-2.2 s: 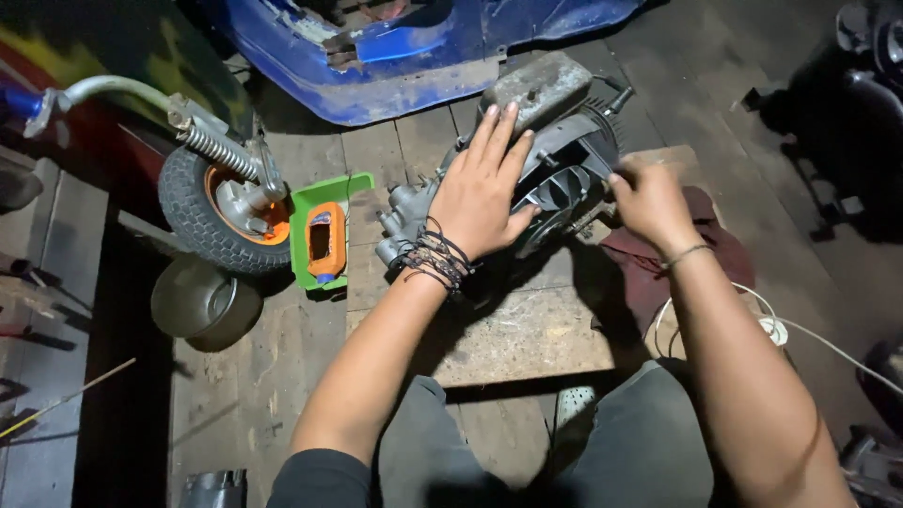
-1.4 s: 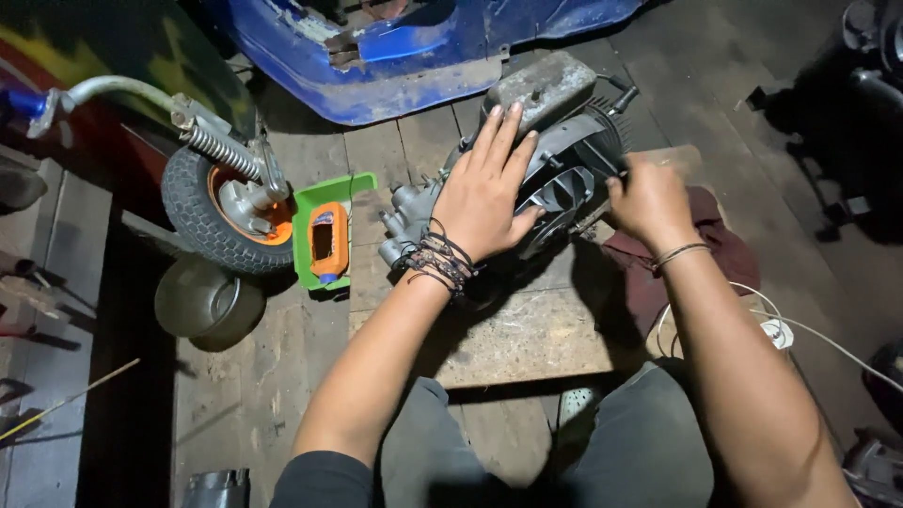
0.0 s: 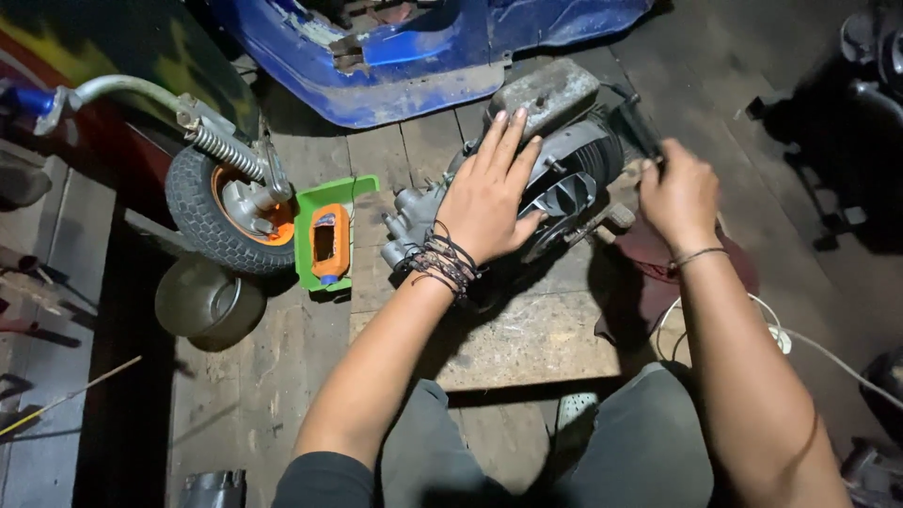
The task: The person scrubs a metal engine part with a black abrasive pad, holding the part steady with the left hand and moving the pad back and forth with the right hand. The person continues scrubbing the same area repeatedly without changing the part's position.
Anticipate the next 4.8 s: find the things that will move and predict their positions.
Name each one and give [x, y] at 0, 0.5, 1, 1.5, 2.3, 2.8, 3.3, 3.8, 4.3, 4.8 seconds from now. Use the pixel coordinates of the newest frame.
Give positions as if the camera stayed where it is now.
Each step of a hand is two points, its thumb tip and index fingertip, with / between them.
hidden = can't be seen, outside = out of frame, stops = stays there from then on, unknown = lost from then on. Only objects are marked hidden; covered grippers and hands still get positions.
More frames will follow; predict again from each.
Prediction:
black flat cleaning brush: [642, 137] [617, 166] [662, 155] [664, 157] [613, 163] [635, 162] [676, 141] [680, 168] [663, 173] [648, 177]
right hand: [648, 167]/[656, 154] [629, 186]/[638, 173] [665, 181]/[678, 171] [670, 182]/[678, 170] [622, 178]/[629, 164] [649, 182]/[652, 171] [659, 165]/[677, 162] [645, 160]/[661, 172] [640, 162]/[630, 157] [625, 169]/[614, 159]

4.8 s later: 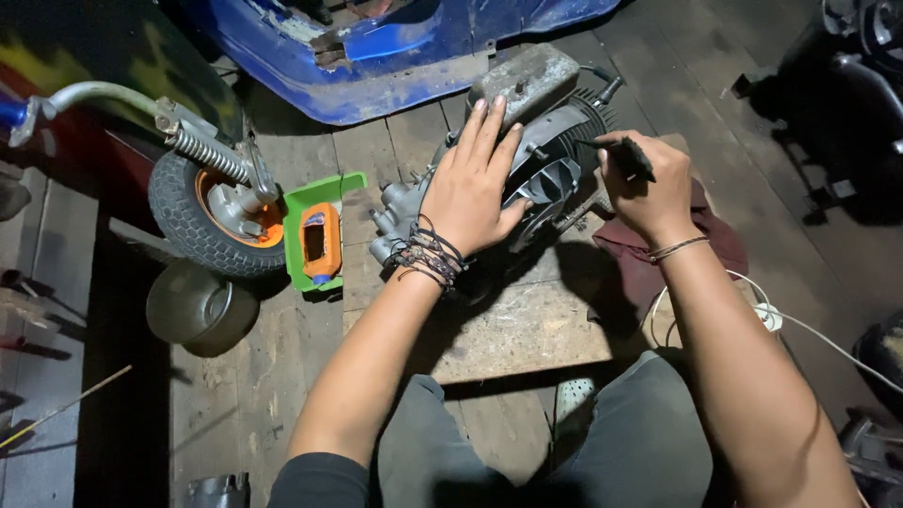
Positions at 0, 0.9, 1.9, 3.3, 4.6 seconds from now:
black flat cleaning brush: [629, 158] [618, 165] [622, 176] [623, 173] [635, 168]

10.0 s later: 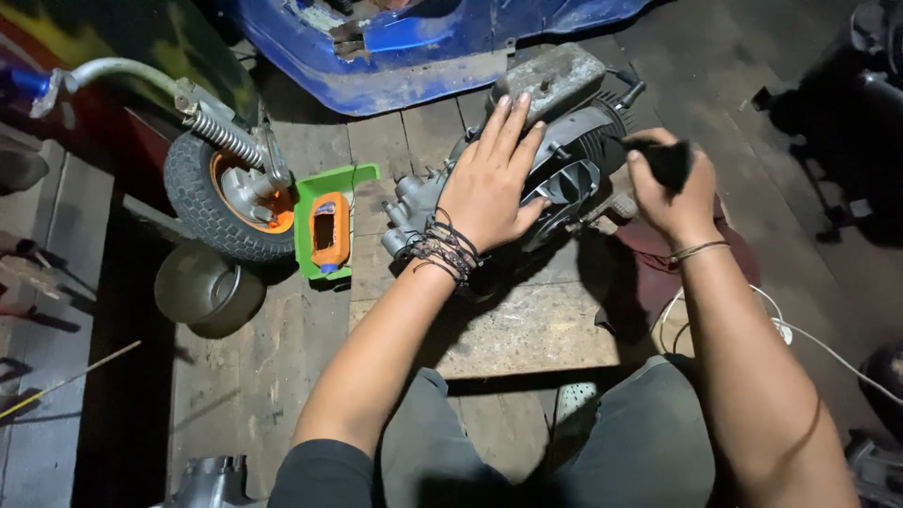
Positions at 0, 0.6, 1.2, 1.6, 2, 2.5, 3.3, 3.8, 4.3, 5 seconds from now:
black flat cleaning brush: [663, 159] [666, 162] [673, 163] [670, 165] [659, 169] [680, 157] [670, 164] [648, 174] [643, 173] [655, 167]
right hand: [635, 155]/[626, 146] [637, 158]/[625, 148] [635, 154]/[629, 148] [635, 151]/[626, 143] [624, 156]/[617, 147] [642, 147]/[637, 141] [634, 156]/[627, 148] [617, 160]/[610, 151] [612, 160]/[602, 152] [622, 162]/[613, 154]

